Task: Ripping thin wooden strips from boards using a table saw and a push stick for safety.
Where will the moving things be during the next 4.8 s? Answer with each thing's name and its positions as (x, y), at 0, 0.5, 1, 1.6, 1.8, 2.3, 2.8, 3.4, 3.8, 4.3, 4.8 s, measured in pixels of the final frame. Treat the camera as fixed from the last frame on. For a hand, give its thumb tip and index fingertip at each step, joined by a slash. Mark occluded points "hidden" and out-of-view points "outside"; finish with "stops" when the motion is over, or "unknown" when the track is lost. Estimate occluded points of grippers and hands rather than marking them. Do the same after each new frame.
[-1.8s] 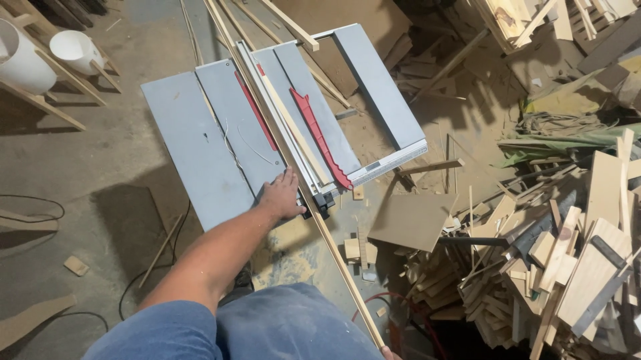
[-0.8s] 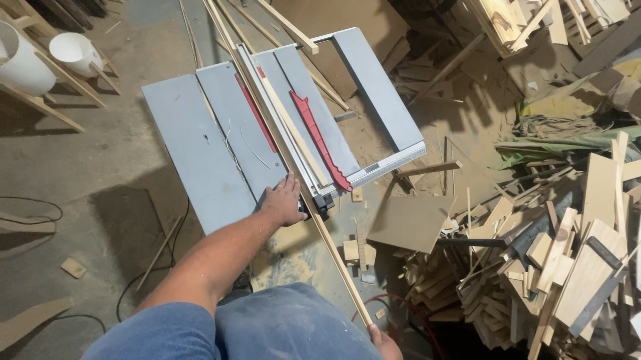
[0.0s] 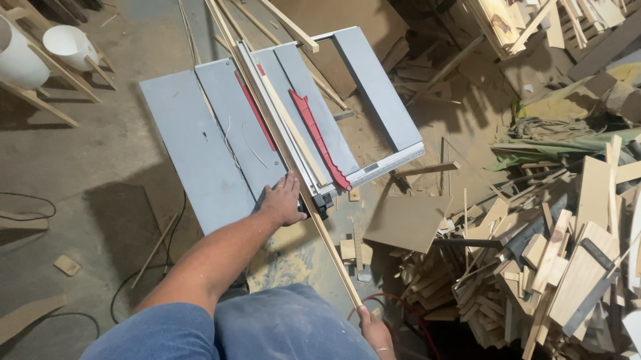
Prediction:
long thin wooden strip: (283, 152) (282, 148) (280, 143) (277, 139) (276, 137) (275, 132) (272, 130) (270, 127) (269, 123) (286, 155) (284, 153)
left hand: (307, 218)/(297, 178) (307, 216)/(297, 177) (306, 217)/(297, 177) (310, 222)/(298, 179) (310, 220)/(299, 179) (310, 220)/(299, 179) (306, 213)/(294, 175) (306, 206)/(289, 170) (303, 198)/(286, 163) stops
right hand: (363, 302)/(358, 323) (358, 291)/(355, 319) (352, 283)/(348, 306) (348, 273)/(344, 292) (347, 271)/(343, 285) (343, 265)/(341, 281) (340, 258)/(335, 280) (333, 250)/(331, 270) (330, 243)/(326, 263) (369, 317)/(368, 340) (367, 311)/(361, 335)

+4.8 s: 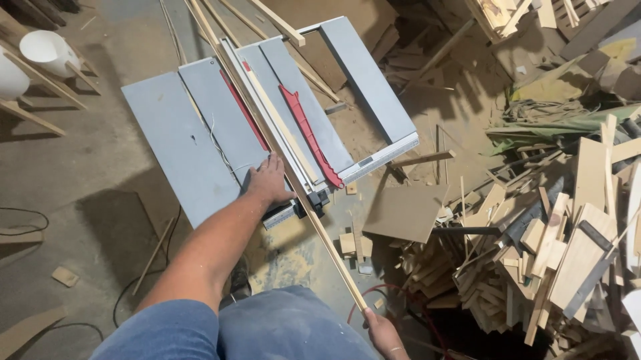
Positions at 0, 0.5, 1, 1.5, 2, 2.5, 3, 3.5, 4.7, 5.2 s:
long thin wooden strip: (275, 151) (271, 144) (269, 138) (263, 129) (259, 117) (256, 114) (253, 111) (251, 106) (261, 124) (260, 121)
left hand: (298, 197)/(280, 157) (299, 205)/(283, 164) (298, 206)/(283, 164) (298, 205)/(282, 163) (298, 206)/(284, 165) (299, 210)/(286, 169) (302, 215)/(288, 176) (302, 217)/(289, 178) (296, 203)/(282, 161) (295, 200)/(281, 158)
right hand: (368, 305)/(364, 329) (359, 291)/(356, 316) (353, 278)/(348, 302) (345, 265)/(341, 288) (337, 251)/(334, 274) (330, 238)/(328, 261) (322, 229)/(321, 249) (318, 219)/(326, 232) (342, 263)/(340, 280) (335, 252)/(334, 268)

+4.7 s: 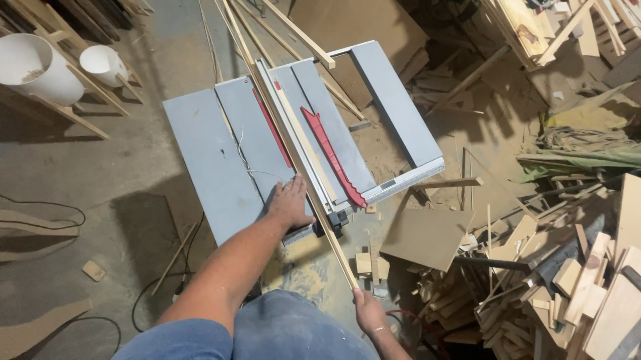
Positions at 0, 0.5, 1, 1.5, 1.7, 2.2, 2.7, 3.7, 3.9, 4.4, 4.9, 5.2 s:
long thin wooden strip: (287, 142) (287, 139) (285, 138) (285, 136) (285, 134) (282, 131) (281, 128) (291, 149) (291, 149) (288, 145) (286, 139) (283, 136)
left hand: (315, 222)/(305, 179) (315, 218)/(304, 176) (317, 226)/(307, 183) (316, 219)/(303, 182) (317, 221)/(303, 184) (320, 235)/(309, 195) (321, 226)/(306, 187) (315, 214)/(303, 174) (313, 207)/(302, 171) (319, 221)/(305, 185) (317, 214)/(303, 180) (320, 220)/(305, 185)
right hand: (358, 287)/(354, 304) (351, 275)/(349, 291) (347, 267)/(345, 284) (342, 257)/(340, 268) (340, 253)/(339, 266) (336, 245)/(335, 258) (333, 234)/(337, 244) (355, 280)/(351, 300) (353, 274)/(350, 295) (346, 264)/(343, 281) (337, 252)/(343, 263) (337, 246)/(349, 251)

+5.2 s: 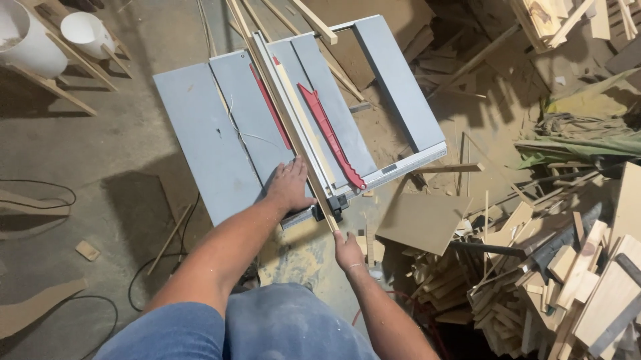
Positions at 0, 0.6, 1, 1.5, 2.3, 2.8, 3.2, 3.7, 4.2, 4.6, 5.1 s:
long thin wooden strip: (282, 115) (279, 110) (278, 112) (277, 105) (267, 97) (265, 92) (261, 88) (258, 83) (258, 78) (258, 75) (256, 72)
left hand: (320, 204)/(305, 167) (321, 204)/(304, 166) (318, 200)/(302, 163) (316, 195)/(300, 159) (302, 177)/(291, 148) (302, 199)/(298, 162) (296, 195)/(299, 164) (295, 191)/(299, 160) (297, 183)/(297, 154) (308, 189)/(297, 152) (308, 185)/(297, 156)
right hand: (336, 230)/(348, 234) (329, 216)/(344, 220) (338, 246)/(329, 219) (331, 225)/(318, 206) (315, 207)/(306, 187) (313, 196)/(304, 180) (309, 191)/(303, 179) (304, 187)/(298, 177) (301, 179)/(296, 172) (338, 168)/(340, 158) (334, 173)/(340, 156)

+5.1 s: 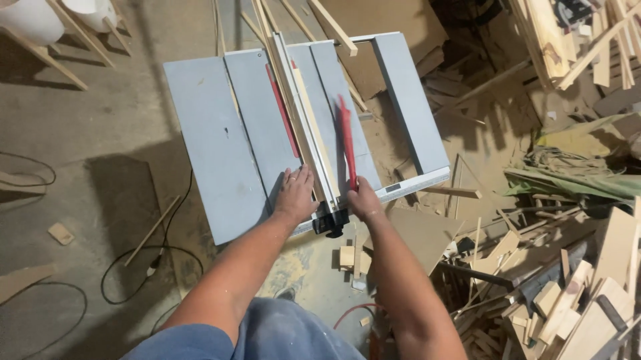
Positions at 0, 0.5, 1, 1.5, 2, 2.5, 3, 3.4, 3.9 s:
long thin wooden strip: (282, 86) (287, 90) (283, 88) (278, 80) (278, 72) (281, 64) (280, 55) (278, 66) (280, 85)
red plastic push stick: (349, 146) (347, 230) (334, 225) (323, 203) (323, 196) (322, 190) stops
left hand: (319, 205)/(311, 174) (315, 199)/(311, 167) (311, 196)/(309, 166) (310, 196)/(307, 167) (310, 186)/(309, 166) (306, 181)/(307, 168) (275, 88)/(258, 77) (272, 30)/(251, 31) (270, 27)/(256, 31)
right hand: (346, 196)/(353, 179) (367, 294)/(363, 256) (359, 285)/(349, 259) (337, 255)/(329, 221) (338, 247)/(327, 214) (340, 240)/(328, 211) (350, 243)/(327, 204) (348, 247)/(330, 209) (341, 247)/(327, 210)

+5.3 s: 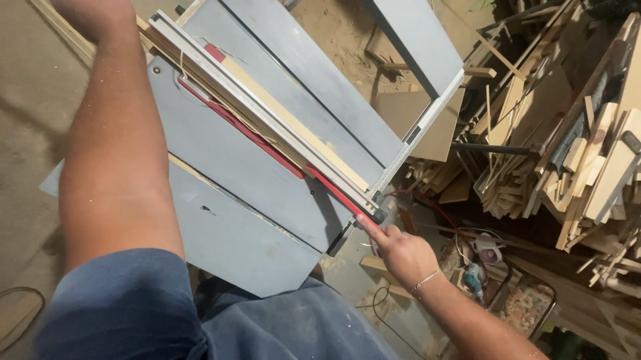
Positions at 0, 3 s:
red plastic push stick: (340, 196) (310, 239)
right hand: (384, 243)/(361, 218) (360, 285)/(336, 260)

